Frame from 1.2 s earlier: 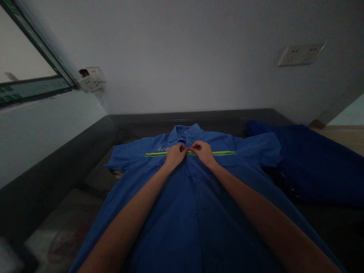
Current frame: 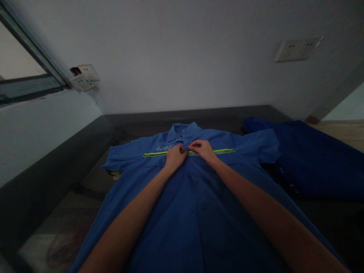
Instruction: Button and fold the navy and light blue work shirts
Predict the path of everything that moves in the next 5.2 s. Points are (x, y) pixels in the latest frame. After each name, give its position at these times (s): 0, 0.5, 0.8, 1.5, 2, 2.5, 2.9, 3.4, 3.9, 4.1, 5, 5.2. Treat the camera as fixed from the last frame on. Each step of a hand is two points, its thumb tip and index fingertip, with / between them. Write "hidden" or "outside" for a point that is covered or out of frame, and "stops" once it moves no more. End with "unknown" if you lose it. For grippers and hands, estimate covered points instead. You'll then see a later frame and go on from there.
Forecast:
left hand: (186, 152)/(185, 154) (185, 150)/(185, 152) (185, 151)/(185, 147) (185, 151)/(184, 144) (185, 151)/(184, 145) (188, 160)/(193, 155) (186, 178)/(187, 173) (188, 178)/(186, 173) (190, 176)/(187, 177) (189, 174)/(188, 174) stops
right hand: (188, 148)/(189, 148) (191, 148)/(188, 147) (192, 151)/(188, 145) (196, 148)/(195, 142) (193, 160)/(191, 152) (195, 163)/(191, 158) (195, 184)/(198, 174) (199, 179)/(198, 173) (199, 170)/(197, 170) (197, 169)/(194, 169) (196, 170)/(192, 167) (196, 171)/(191, 167)

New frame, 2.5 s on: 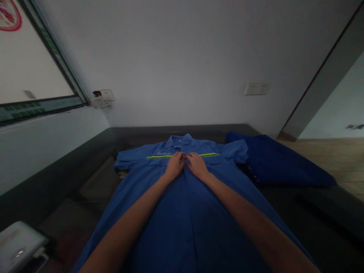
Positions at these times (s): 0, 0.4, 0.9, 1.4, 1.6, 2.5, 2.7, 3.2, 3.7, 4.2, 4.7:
left hand: (182, 160)/(186, 157) (180, 174)/(182, 170) (182, 174)/(181, 171) (183, 172)/(181, 174) (183, 170)/(182, 171) (183, 171)/(183, 171) (182, 171)/(183, 171) (182, 171)/(183, 172) (182, 171)/(184, 172) (181, 168)/(182, 174) (183, 168)/(182, 172)
right hand: (187, 162)/(184, 159) (187, 177)/(190, 170) (190, 173)/(190, 169) (190, 168)/(189, 168) (189, 167)/(187, 167) (188, 168)/(185, 166) (188, 169)/(185, 166) (190, 167)/(187, 165) (187, 170)/(185, 170) (186, 171)/(186, 171) (185, 170)/(188, 171)

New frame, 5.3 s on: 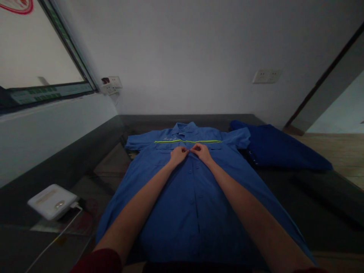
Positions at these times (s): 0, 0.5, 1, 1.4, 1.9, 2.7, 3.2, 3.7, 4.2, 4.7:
right hand: (190, 150)/(192, 151) (190, 149)/(193, 150) (190, 149)/(192, 151) (190, 149)/(192, 151) (192, 150)/(192, 151) (203, 156)/(201, 151) (202, 164)/(200, 163) (196, 179)/(197, 173) (200, 175)/(199, 173) (195, 175)/(192, 172)

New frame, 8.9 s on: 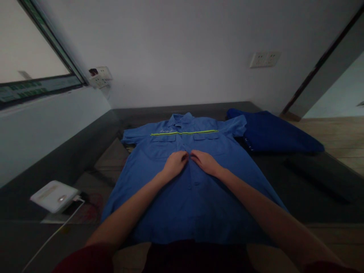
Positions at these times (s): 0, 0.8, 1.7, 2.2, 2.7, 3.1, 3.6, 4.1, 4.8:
left hand: (186, 158)/(188, 161) (187, 160)/(187, 164) (188, 158)/(184, 165) (187, 160)/(186, 165) (189, 164)/(184, 167) (187, 165)/(184, 167) (189, 162)/(185, 165) (188, 164)/(186, 165) (182, 166)/(184, 158)
right hand: (191, 158)/(190, 159) (189, 162)/(189, 162) (189, 157)/(191, 161) (190, 162)/(189, 160) (191, 160)/(192, 163) (190, 160)/(193, 162) (192, 158)/(193, 161) (190, 160)/(192, 161) (219, 163)/(217, 155)

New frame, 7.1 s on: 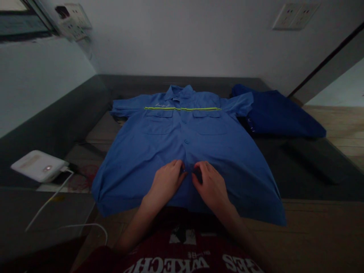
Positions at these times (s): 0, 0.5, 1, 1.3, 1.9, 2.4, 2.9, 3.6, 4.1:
left hand: (185, 172)/(183, 170) (185, 171)/(182, 175) (186, 170)/(187, 173) (187, 170)/(187, 172) (187, 170)/(187, 172) (185, 170)/(186, 173) (182, 171)/(188, 169) (185, 163)/(182, 171) (185, 162)/(182, 170)
right hand: (194, 173)/(194, 171) (195, 172)/(192, 168) (197, 168)/(194, 166) (196, 169)/(191, 167) (197, 168)/(189, 167) (192, 167)/(189, 168) (190, 167)/(190, 169) (190, 167)/(187, 171) (188, 168)/(184, 163)

